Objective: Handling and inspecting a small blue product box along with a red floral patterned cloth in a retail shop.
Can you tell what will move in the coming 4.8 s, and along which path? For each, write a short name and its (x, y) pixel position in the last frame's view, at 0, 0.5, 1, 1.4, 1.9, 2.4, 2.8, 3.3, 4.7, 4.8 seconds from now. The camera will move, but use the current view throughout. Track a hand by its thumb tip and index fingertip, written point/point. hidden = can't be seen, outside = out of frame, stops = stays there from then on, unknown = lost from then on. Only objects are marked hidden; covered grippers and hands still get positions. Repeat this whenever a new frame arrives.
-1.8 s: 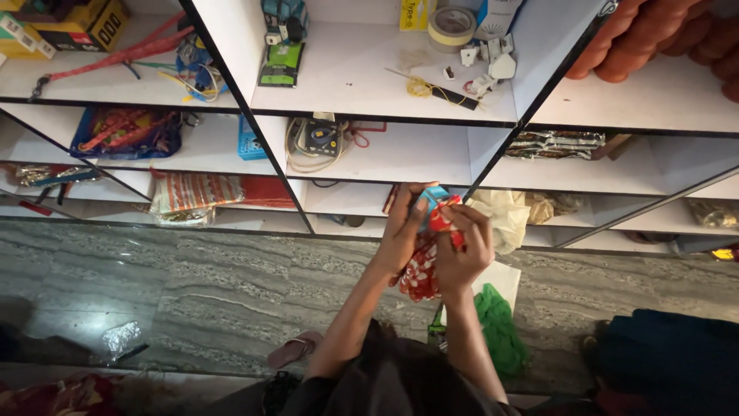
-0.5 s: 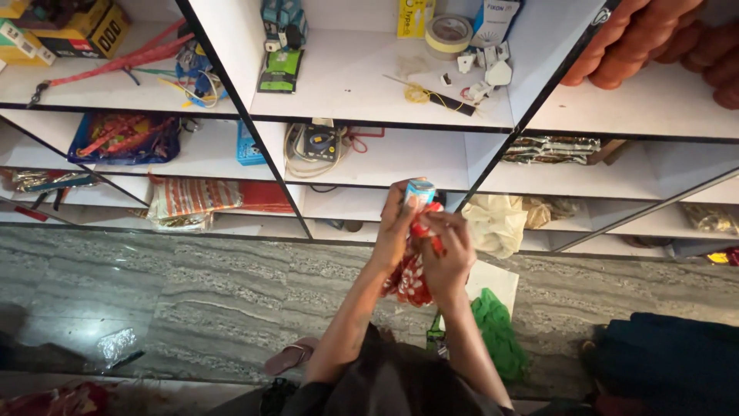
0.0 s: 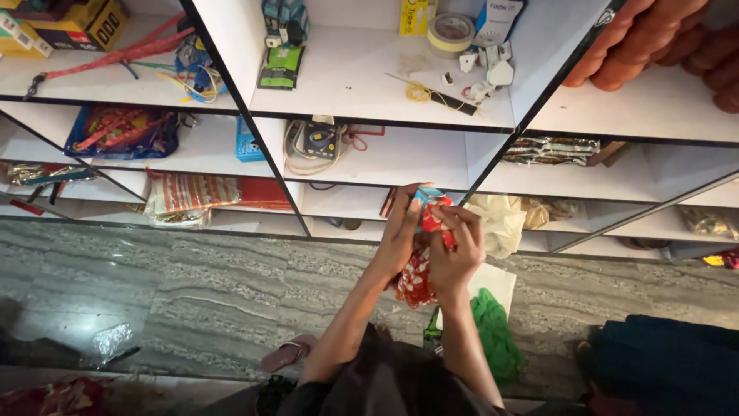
small blue product box: (426, 203) (427, 206) (425, 208) (409, 195) (420, 196) (421, 206) stops
red floral cloth: (418, 268) (423, 266) (420, 268) (404, 275) (408, 271) (416, 266) (410, 271) (414, 266) stops
left hand: (415, 202)/(430, 187) (426, 208)/(430, 189) (424, 208)/(431, 191) (398, 193)/(408, 169) (406, 192)/(421, 173) (409, 198)/(430, 186) (411, 196)/(428, 190) (420, 201)/(423, 191) (415, 208)/(414, 180) (422, 219)/(422, 191)
right hand: (443, 227)/(438, 210) (454, 221)/(449, 205) (447, 223)/(445, 212) (423, 237)/(418, 218) (429, 229)/(423, 215) (445, 224)/(441, 207) (446, 224)/(440, 210) (439, 224)/(435, 212) (441, 225)/(433, 216) (453, 219)/(454, 212)

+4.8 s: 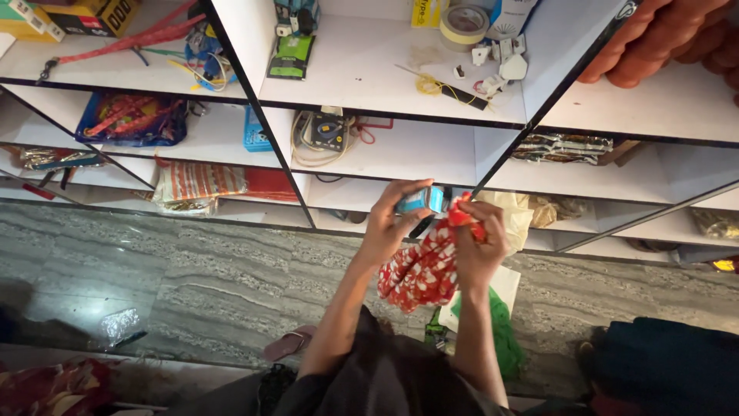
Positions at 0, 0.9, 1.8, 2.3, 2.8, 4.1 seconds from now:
small blue product box: (421, 201) (431, 218) (426, 201) (427, 200) (428, 199) (419, 208)
red floral cloth: (421, 266) (431, 270) (426, 268) (427, 265) (424, 270) (408, 273)
left hand: (428, 213)/(429, 185) (439, 236)/(448, 210) (405, 195)/(414, 180) (405, 194)/(411, 182) (408, 193)/(413, 179) (402, 196)/(414, 181)
right hand: (459, 215)/(461, 207) (464, 225)/(458, 218) (458, 232)/(450, 224) (457, 229)/(454, 220) (446, 230)/(444, 224) (430, 230)/(421, 223)

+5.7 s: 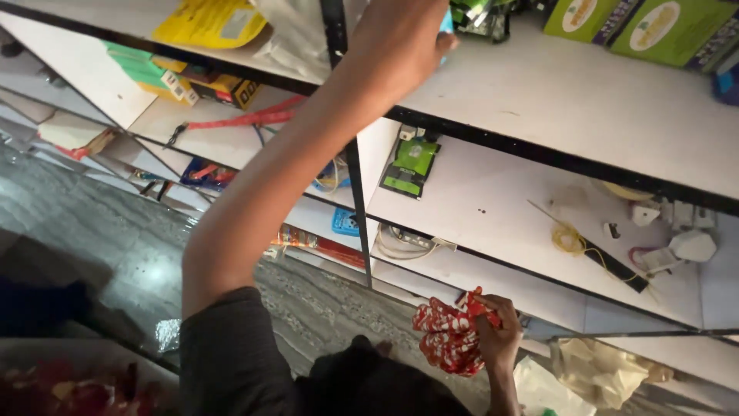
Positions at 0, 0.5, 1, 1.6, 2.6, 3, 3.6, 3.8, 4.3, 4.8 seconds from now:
small blue product box: (446, 23) hidden hidden (486, 39) (486, 39) (486, 39) hidden hidden hidden hidden
small blue product box: hidden hidden hidden hidden hidden (453, 190) outside outside outside outside
red floral cloth: (451, 334) (461, 340) (460, 338) (461, 345) (486, 365) (489, 388) outside outside outside outside
right hand: (480, 316)/(478, 303) (483, 317)/(483, 304) (484, 319)/(481, 305) (485, 326)/(481, 309) (521, 349)/(526, 333) (525, 380)/(527, 359) outside outside outside outside

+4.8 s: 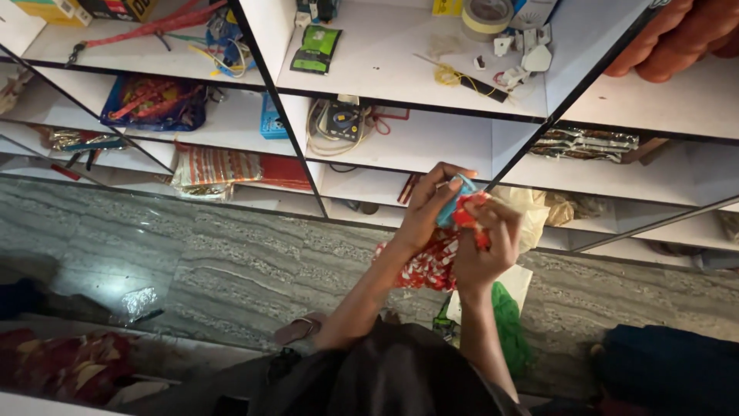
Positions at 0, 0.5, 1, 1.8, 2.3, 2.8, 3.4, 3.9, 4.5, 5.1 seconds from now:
right hand: (469, 219)/(466, 208) (456, 222)/(445, 218) (464, 218)/(456, 212) (471, 218)/(465, 214) (452, 223)/(444, 226) (462, 220)/(458, 223) (475, 214)/(471, 211) (475, 217)/(466, 214) (476, 209)/(469, 207) (463, 218)/(459, 210)

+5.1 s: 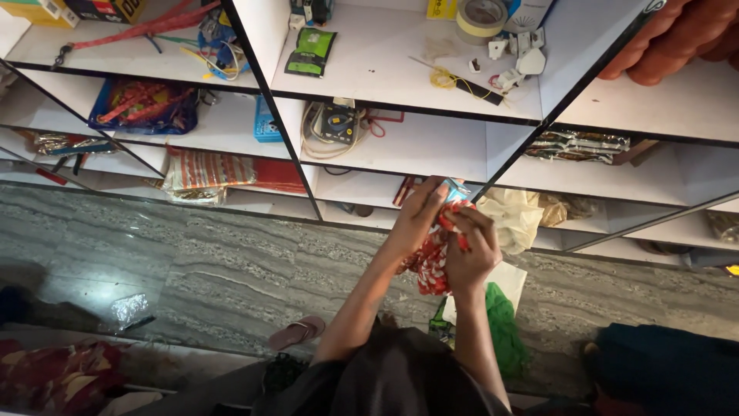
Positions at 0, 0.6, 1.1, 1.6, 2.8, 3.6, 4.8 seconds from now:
small blue product box: (454, 195) (454, 199) (448, 199) (443, 202) (444, 204) (438, 202) (426, 211)
left hand: (442, 190)/(455, 181) (442, 189)/(453, 182) (439, 186)/(459, 177) (437, 186)/(457, 177) (440, 191)/(461, 183) (430, 187)/(451, 182) (395, 182)/(439, 198)
right hand: (458, 221)/(454, 212) (460, 218)/(455, 216) (450, 230)/(441, 225) (462, 216)/(455, 208) (464, 212)/(458, 205) (454, 218)/(449, 211) (446, 233)/(434, 224)

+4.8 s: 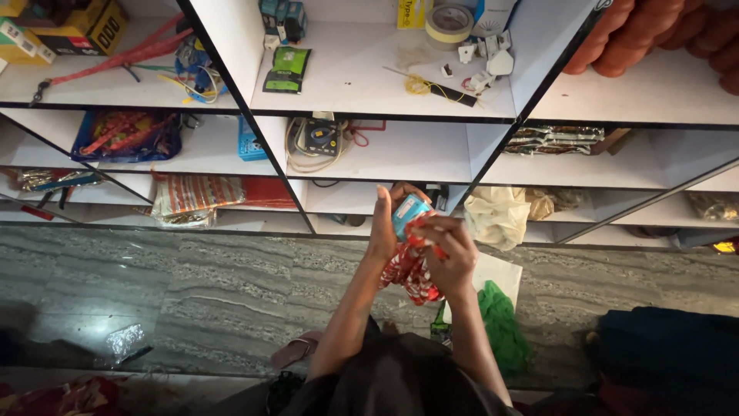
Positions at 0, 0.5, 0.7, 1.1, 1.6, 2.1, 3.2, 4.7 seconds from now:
small blue product box: (410, 216) (419, 220) (422, 213) (420, 212) (420, 219) (426, 217) (422, 221) (429, 215)
left hand: (378, 190)/(422, 202) (392, 196)/(432, 206) (396, 192)/(433, 205) (395, 191)/(432, 203) (391, 193)/(428, 205) (407, 196)/(438, 205) (403, 198)/(436, 207) (398, 194)/(440, 200)
right hand: (432, 236)/(419, 228) (441, 226)/(433, 219) (433, 238)/(421, 231) (433, 244)/(420, 236) (432, 245)/(421, 232) (446, 234)/(438, 220) (445, 222)/(439, 218) (441, 255)/(431, 237)

